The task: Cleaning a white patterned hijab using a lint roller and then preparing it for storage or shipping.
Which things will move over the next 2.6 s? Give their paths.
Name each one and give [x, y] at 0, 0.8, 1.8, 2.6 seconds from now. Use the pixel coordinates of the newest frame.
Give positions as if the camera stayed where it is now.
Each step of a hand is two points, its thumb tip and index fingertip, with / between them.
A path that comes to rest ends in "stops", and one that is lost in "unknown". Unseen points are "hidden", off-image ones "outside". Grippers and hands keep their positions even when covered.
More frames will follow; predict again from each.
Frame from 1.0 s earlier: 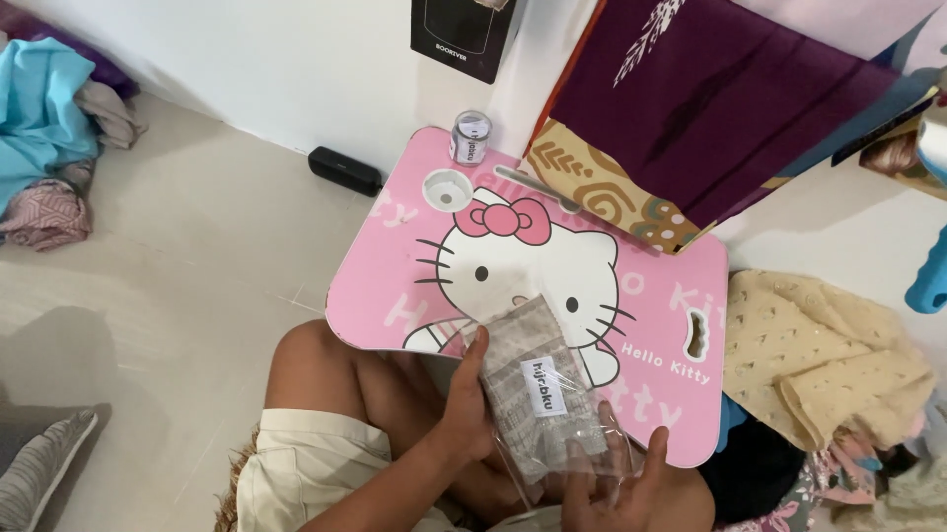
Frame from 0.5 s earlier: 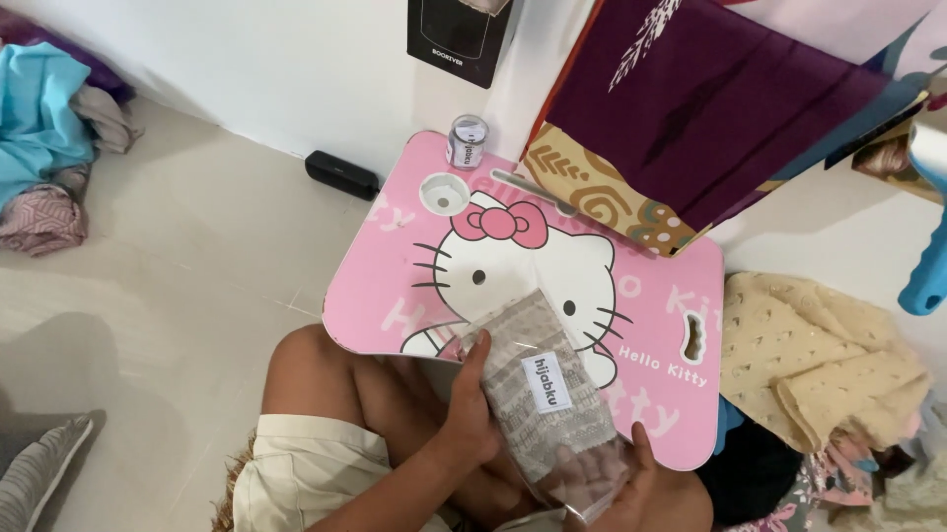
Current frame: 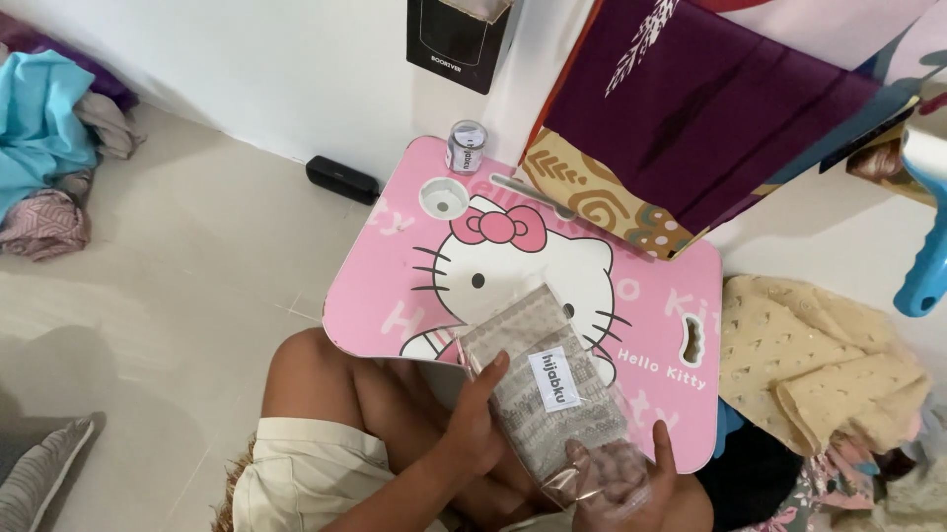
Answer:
folded patterned hijab in clear plastic bag: [545, 384] [537, 384] [558, 369] [561, 315]
left hand: [507, 353]/[528, 348] [497, 358]/[517, 356] [491, 372]/[491, 356] [463, 372]/[506, 356]
right hand: [661, 424]/[633, 486] [620, 500]/[647, 432] [605, 393]/[617, 380] [570, 422]/[574, 387]

